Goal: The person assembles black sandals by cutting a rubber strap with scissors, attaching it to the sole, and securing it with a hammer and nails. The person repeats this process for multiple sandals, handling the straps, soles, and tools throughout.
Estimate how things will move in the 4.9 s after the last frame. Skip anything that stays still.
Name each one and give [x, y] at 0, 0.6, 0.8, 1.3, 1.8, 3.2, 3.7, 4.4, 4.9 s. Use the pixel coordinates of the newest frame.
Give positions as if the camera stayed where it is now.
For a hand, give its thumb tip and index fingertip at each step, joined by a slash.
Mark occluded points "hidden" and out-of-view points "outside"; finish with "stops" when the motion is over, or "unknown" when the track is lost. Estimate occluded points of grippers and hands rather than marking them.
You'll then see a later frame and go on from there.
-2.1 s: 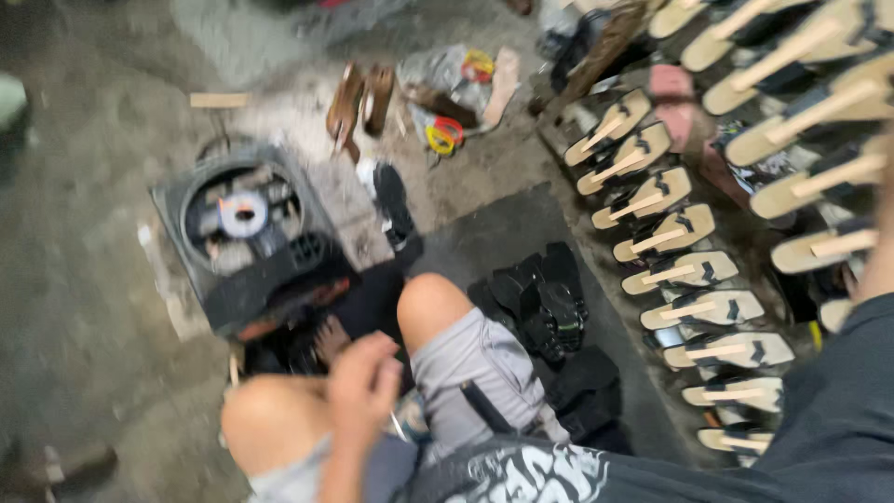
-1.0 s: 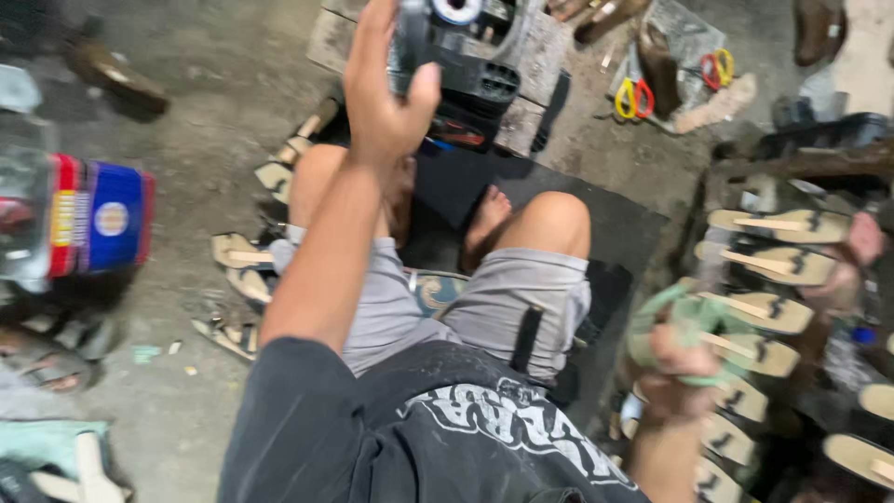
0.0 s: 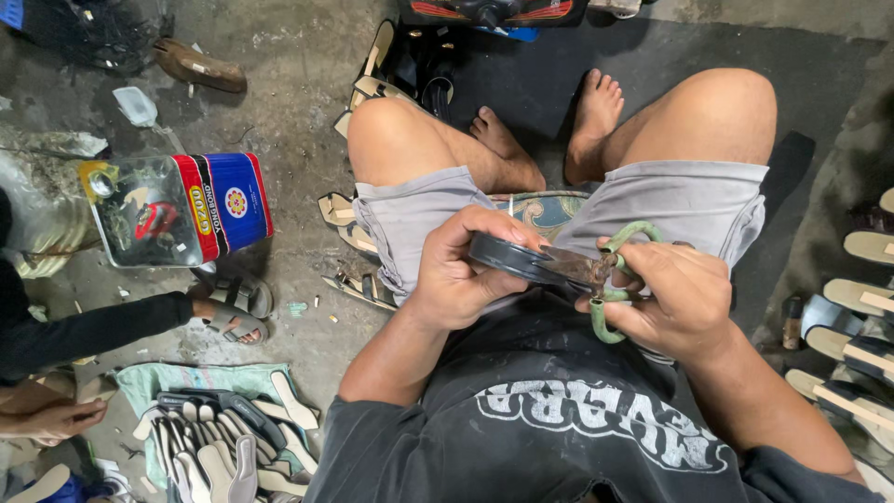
green-handled scissors: [603, 277] [677, 221] [680, 251] [681, 274] [653, 284] [679, 343] [685, 354] [686, 355] [713, 6]
black rubber sole: [524, 261] [566, 155] [562, 216] [536, 229] [559, 253] [516, 278] [512, 273] [504, 272] [492, 170]
left hand: [525, 286]/[510, 243] [594, 347]/[608, 316] [481, 206]/[501, 141] [535, 229]/[535, 195] [562, 258]/[562, 227] [573, 292]/[612, 282] [568, 295]/[619, 284] [569, 291]/[619, 280] [466, 162]/[461, 116]
right hand: [591, 293]/[618, 250] [642, 263]/[629, 222] [632, 290]/[611, 243] [654, 295]/[668, 251] [625, 315]/[665, 263] [710, 368]/[718, 313] [720, 384]/[729, 321] [724, 384]/[732, 325] [712, 20]/[733, 8]

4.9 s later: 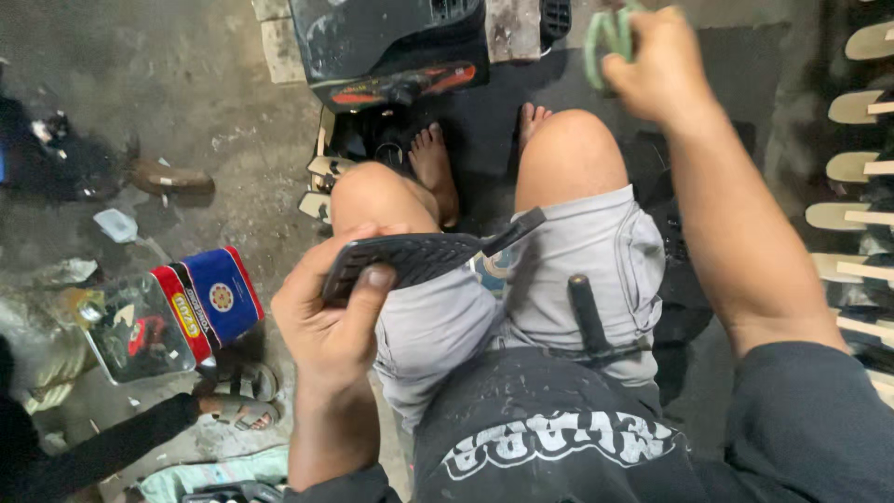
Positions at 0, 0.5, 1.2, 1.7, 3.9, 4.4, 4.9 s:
green-handled scissors: [609, 45] [506, 38] [541, 63] stops
black rubber sole: [426, 256] [347, 173] outside outside [609, 250] stops
black sandal upper with tan underside: hidden hidden hidden hidden [317, 277] [325, 307] [259, 309]
left hand: [387, 270]/[372, 234] [250, 176]/[222, 146] outside outside [342, 268]/[330, 261] [346, 298]/[341, 296] [286, 358]/[296, 352]
right hand: [605, 63]/[621, 49] [518, 50]/[515, 26] outside outside [756, 222]/[751, 217] [746, 204]/[739, 210] [558, 254]/[553, 249]

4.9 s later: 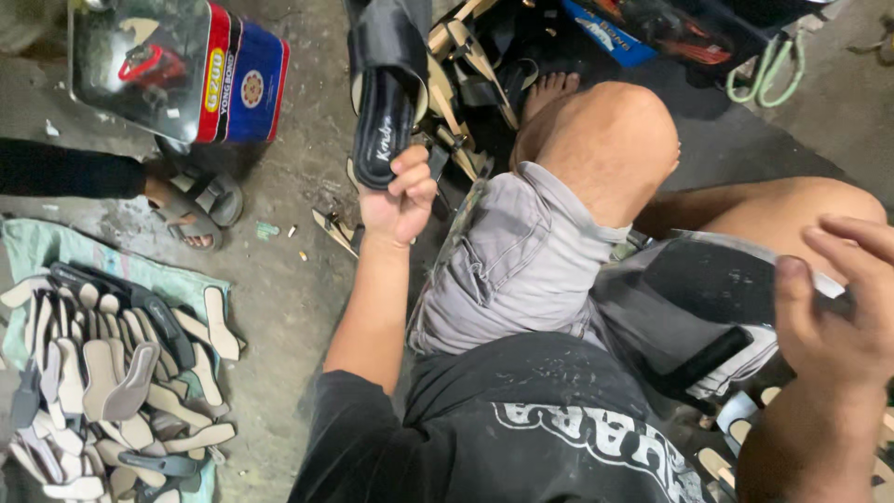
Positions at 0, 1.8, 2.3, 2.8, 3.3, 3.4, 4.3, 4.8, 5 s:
black rubber sole: [733, 282] [733, 282] [733, 282] [733, 282] [733, 282] [733, 282] outside [732, 370] [733, 349]
black sandal upper with tan underside: [388, 77] outside outside outside [820, 180] [813, 207] [743, 280] [854, 325] [790, 307]
left hand: [374, 154]/[393, 156] [800, 91]/[790, 78] [801, 105]/[789, 91] outside [778, 96]/[779, 37] [775, 131]/[779, 79] [756, 230]/[771, 174] [825, 305]/[848, 254] [816, 320]/[842, 271]
right hand: [796, 272]/[794, 264] outside outside outside outside [873, 343]/outside outside [814, 375]/[832, 331] [798, 351]/[827, 310]

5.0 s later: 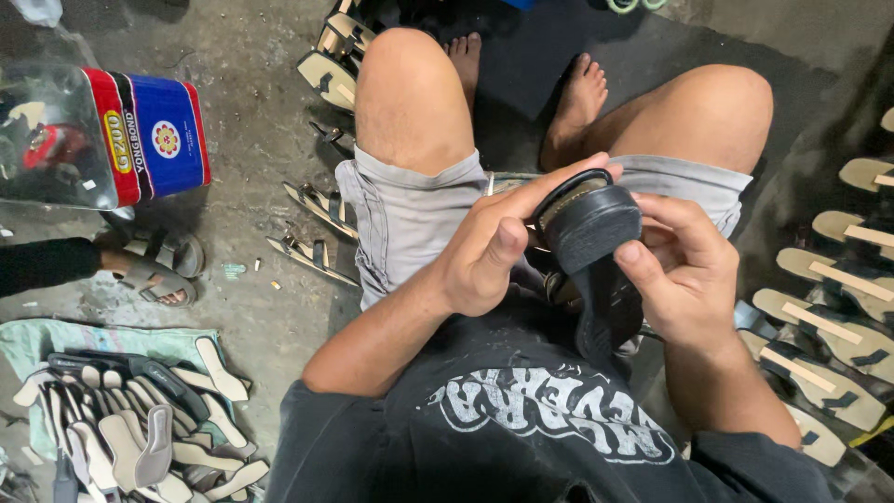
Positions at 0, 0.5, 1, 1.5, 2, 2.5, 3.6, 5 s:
black rubber sole: [594, 265] [590, 265] [576, 267] [582, 232] [658, 224] [645, 231] [624, 230] [602, 177]
black sandal upper with tan underside: [556, 217] [554, 227] [557, 214] [617, 187] [653, 185] [657, 182] [671, 168] [633, 189]
left hand: [508, 229]/[589, 167] [549, 241]/[588, 166] [582, 243]/[593, 175] [475, 176]/[479, 124] [615, 265]/[614, 183] [613, 243]/[617, 217] [626, 192]/[640, 165] [690, 223]/[707, 184]
right hand: [624, 249]/[633, 202] [615, 248]/[621, 202] [596, 258]/[606, 211] [669, 299]/[672, 278] [723, 193]/[731, 180] [715, 190]/[728, 176] [705, 206]/[729, 187] [679, 232]/[712, 192]

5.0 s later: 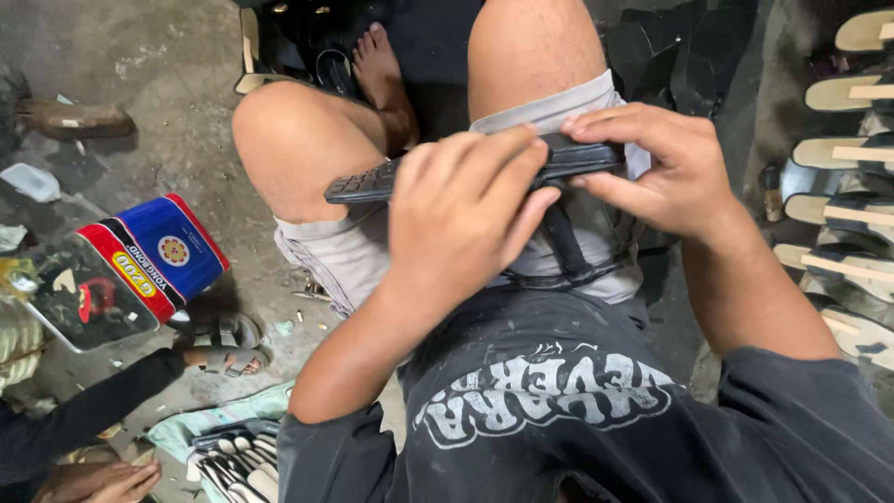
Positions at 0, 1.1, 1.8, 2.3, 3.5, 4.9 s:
black rubber sole: [475, 168] [526, 155] [556, 200] [489, 154] [510, 139] [445, 195]
black sandal upper with tan underside: [489, 179] [528, 169] [558, 307] [495, 203] [490, 89] [439, 189]
black-handled hammer: [564, 245] [564, 245] [564, 245] [564, 245] [540, 244] [589, 225]
left hand: [546, 193]/[532, 153] [556, 185]/[519, 169] [588, 363]/[545, 285] [468, 284]/[402, 233] [351, 205]/[380, 157] [426, 199]/[417, 173]
right hand: [575, 182]/[580, 132] [620, 171]/[606, 134] [590, 333]/[602, 270] [496, 226]/[489, 180] [501, 270]/[532, 232] [496, 226]/[480, 211]

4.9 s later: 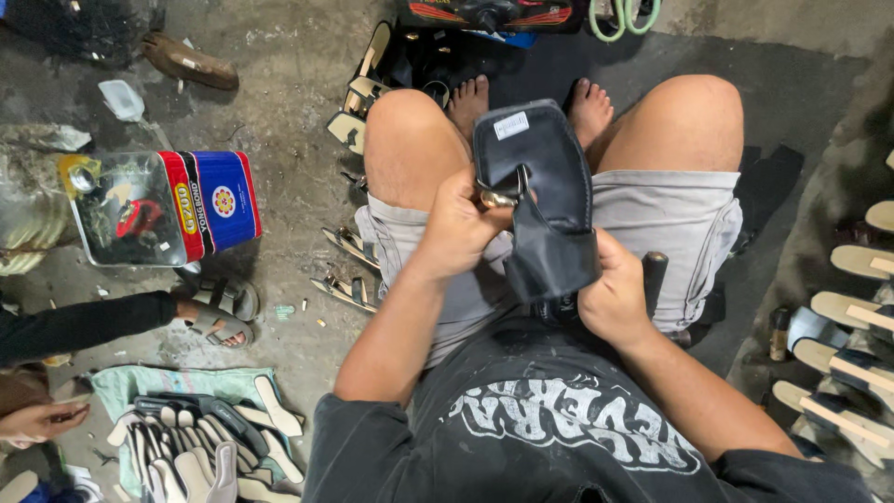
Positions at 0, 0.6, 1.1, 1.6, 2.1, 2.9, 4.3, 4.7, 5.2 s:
black rubber sole: [538, 210] [532, 241] [591, 196] [603, 236] [623, 231] [630, 236] [627, 254] [625, 251] [634, 246]
black sandal upper with tan underside: [535, 203] [528, 234] [560, 195] [584, 244] [607, 231] [610, 245] [608, 253] [604, 250] [612, 248]
black-handled hammer: [652, 286] [652, 286] [657, 286] [662, 285] [742, 284] [748, 293] [703, 300] [702, 310] [722, 312]
left hand: [524, 204]/[529, 180] [513, 184]/[524, 177] [538, 199]/[482, 88] [607, 247]/[592, 150] [608, 286]/[634, 199] [598, 326]/[639, 201] [606, 297]/[626, 177] [589, 297]/[623, 171] [605, 302]/[642, 174]
right hand: [567, 256]/[557, 238] [563, 273]/[550, 256] [597, 270]/[603, 219] [685, 326]/[644, 290] [729, 322]/[753, 261] [719, 318]/[765, 285] [644, 305]/[650, 293] [644, 316]/[646, 303] [649, 318]/[652, 303]

